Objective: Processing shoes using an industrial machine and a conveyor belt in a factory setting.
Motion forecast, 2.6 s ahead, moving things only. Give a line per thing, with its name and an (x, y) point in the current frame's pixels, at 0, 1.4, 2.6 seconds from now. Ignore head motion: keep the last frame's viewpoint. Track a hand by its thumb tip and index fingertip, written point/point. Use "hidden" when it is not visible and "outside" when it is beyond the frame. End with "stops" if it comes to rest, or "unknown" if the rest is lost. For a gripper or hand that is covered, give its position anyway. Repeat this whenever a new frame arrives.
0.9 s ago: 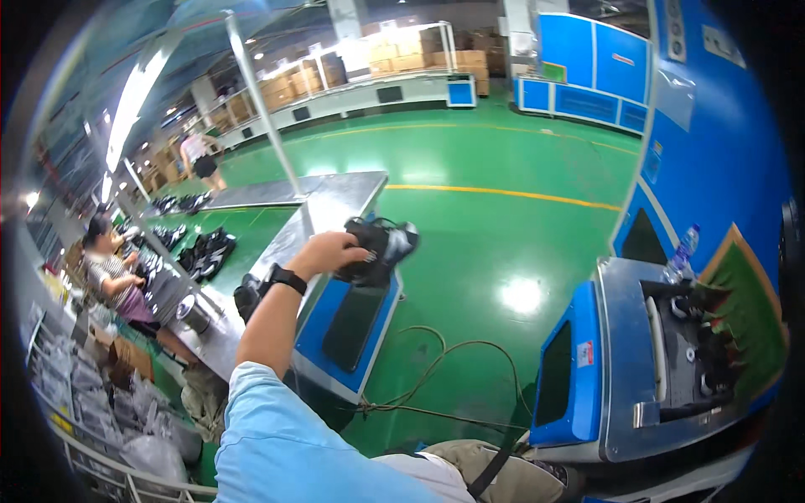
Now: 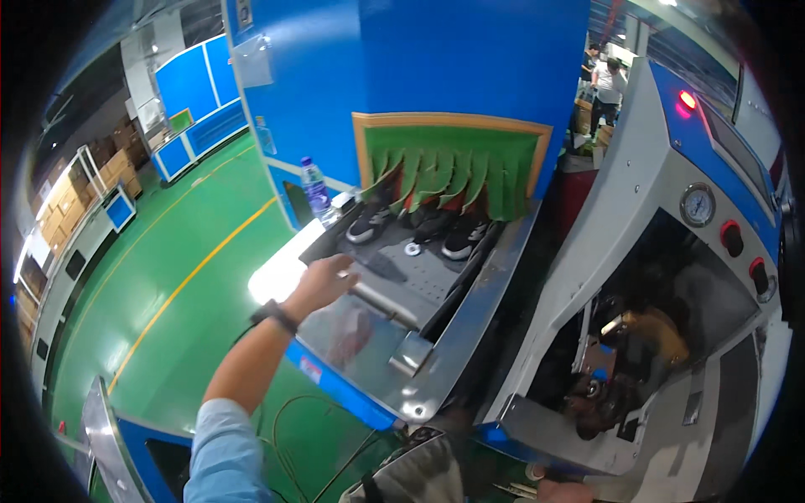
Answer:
black sneaker: hidden (422, 204) (293, 293)
left hand: (356, 278)/(349, 265) (339, 256)/(351, 275) (294, 277)/(297, 256)
right hand: outside outside (549, 501)/(554, 495)

